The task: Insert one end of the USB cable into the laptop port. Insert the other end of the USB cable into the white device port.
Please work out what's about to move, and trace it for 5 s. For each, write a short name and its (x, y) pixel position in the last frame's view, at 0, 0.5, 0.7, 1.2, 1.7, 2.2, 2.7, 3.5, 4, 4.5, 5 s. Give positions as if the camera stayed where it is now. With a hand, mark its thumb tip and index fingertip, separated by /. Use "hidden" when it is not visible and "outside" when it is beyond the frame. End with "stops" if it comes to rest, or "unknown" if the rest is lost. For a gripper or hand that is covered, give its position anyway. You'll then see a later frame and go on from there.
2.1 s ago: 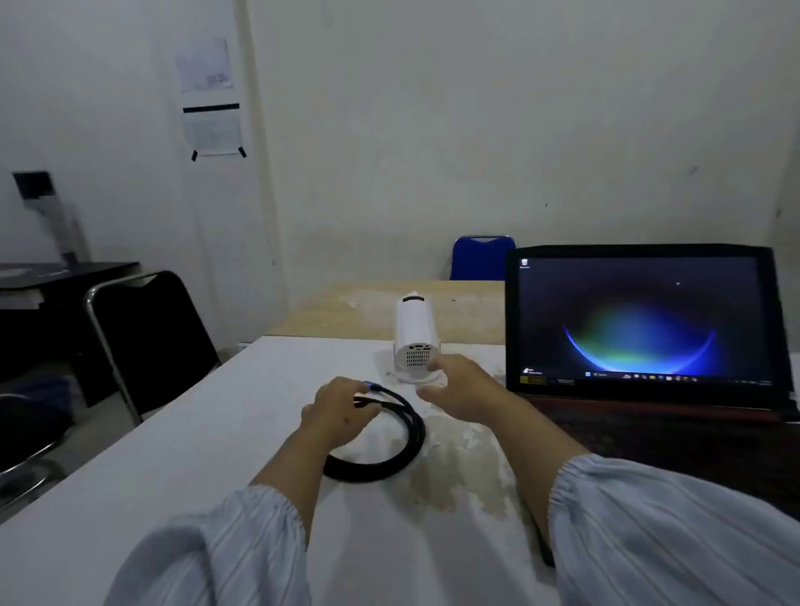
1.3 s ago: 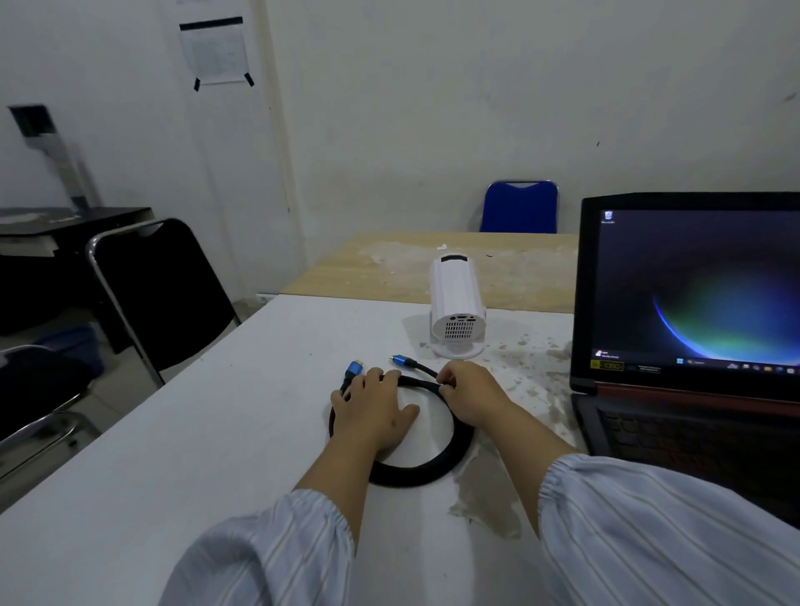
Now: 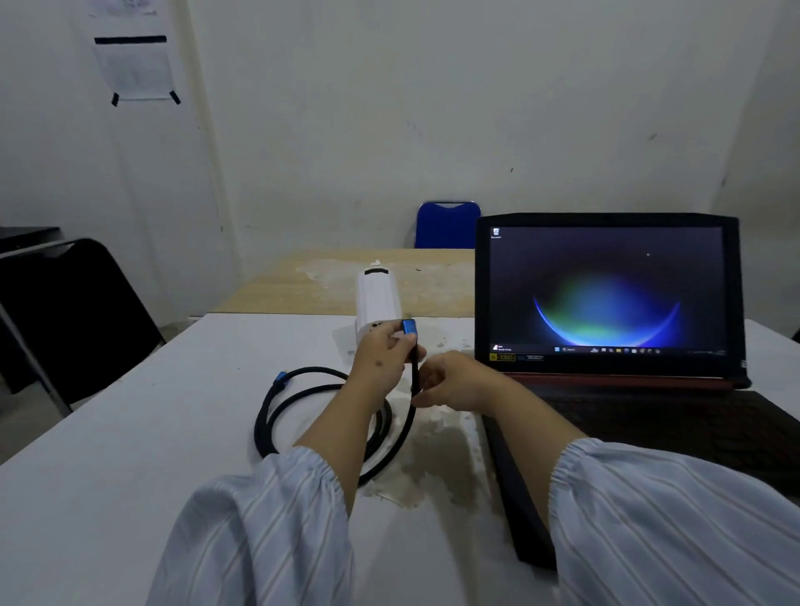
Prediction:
black cable with blue plugs: (338, 419) (330, 401) (331, 399) (333, 399) (332, 400) (334, 395) (333, 393) (334, 395) (334, 394) (336, 397) (328, 395)
left hand: (408, 334)/(414, 330) (454, 378)/(449, 357) (460, 392)/(457, 373) (465, 422)/(465, 402) (465, 428)/(470, 409) (468, 429)/(476, 410) (471, 428)/(464, 414) (477, 429)/(467, 422) (476, 429)/(470, 421) (471, 429)/(468, 408) (405, 443)/(419, 432)
right hand: (410, 399)/(412, 392) (448, 372)/(445, 360) (459, 381)/(453, 365) (502, 390)/(488, 382) (503, 393)/(484, 386) (503, 393)/(484, 386) (503, 395)/(484, 387) (500, 394)/(482, 387) (498, 394)/(481, 387) (483, 407)/(482, 416) (400, 423)/(393, 418)

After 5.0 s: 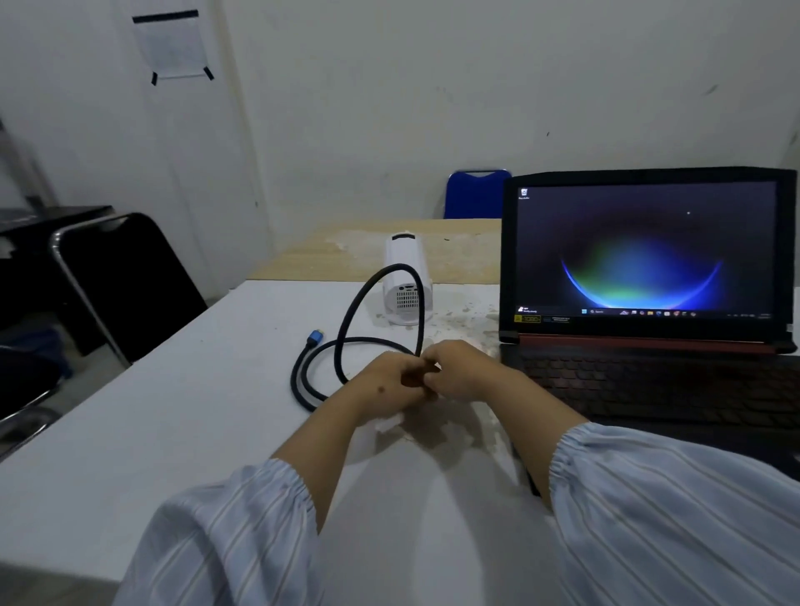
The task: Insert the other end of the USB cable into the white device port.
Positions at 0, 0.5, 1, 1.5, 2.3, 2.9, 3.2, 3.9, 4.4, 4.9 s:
black cable with blue plugs: (356, 347) (359, 358) (360, 361) (349, 368) (407, 379) (427, 392) (435, 417) (428, 415) (429, 395) (423, 390)
left hand: (428, 393)/(442, 383) (349, 404)/(352, 407) (294, 384)/(286, 384) (259, 356)/(258, 355) (356, 281)/(366, 269) (422, 345)/(419, 335) (451, 405)/(440, 392) (408, 308)/(406, 300) (397, 288)/(383, 274) (397, 275)/(382, 262)
right hand: (424, 375)/(417, 372) (382, 373)/(375, 355) (363, 404)/(364, 401) (420, 398)/(417, 400) (399, 345)/(408, 327) (470, 295)/(466, 312) (450, 323)/(460, 325) (438, 303)/(438, 316) (439, 295)/(433, 305) (419, 283)/(419, 293)

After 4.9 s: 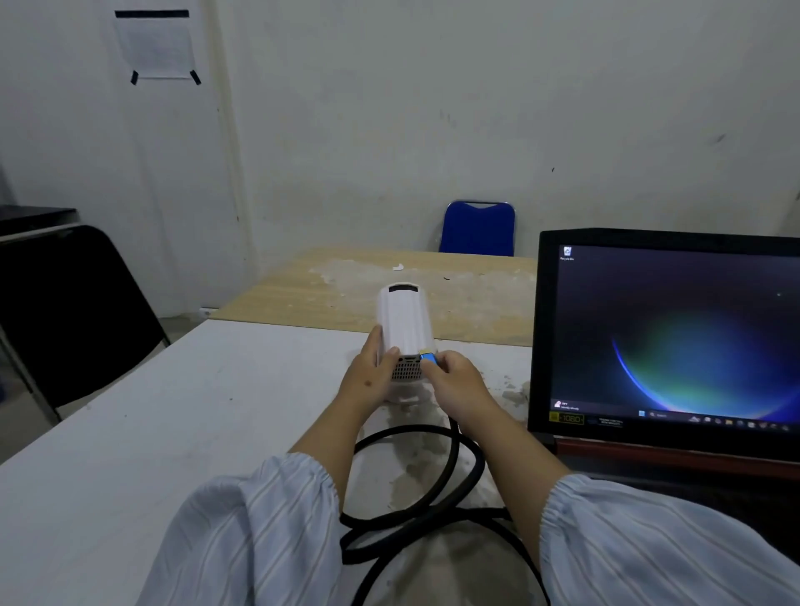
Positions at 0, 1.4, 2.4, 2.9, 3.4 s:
black cable with blue plugs: (425, 512) (418, 531) (418, 526) (416, 512) (418, 505)
white cylindrical mini projector: (405, 334) (405, 345) (408, 342) (417, 337) (428, 340)
left hand: (395, 343)/(377, 320) (409, 356)/(393, 328) (409, 357)/(396, 325) (405, 346)/(403, 319) (415, 342)/(412, 320)
right hand: (424, 356)/(424, 369) (416, 381)/(413, 386) (402, 377)/(444, 354) (417, 365)/(429, 344) (426, 365)/(434, 356)

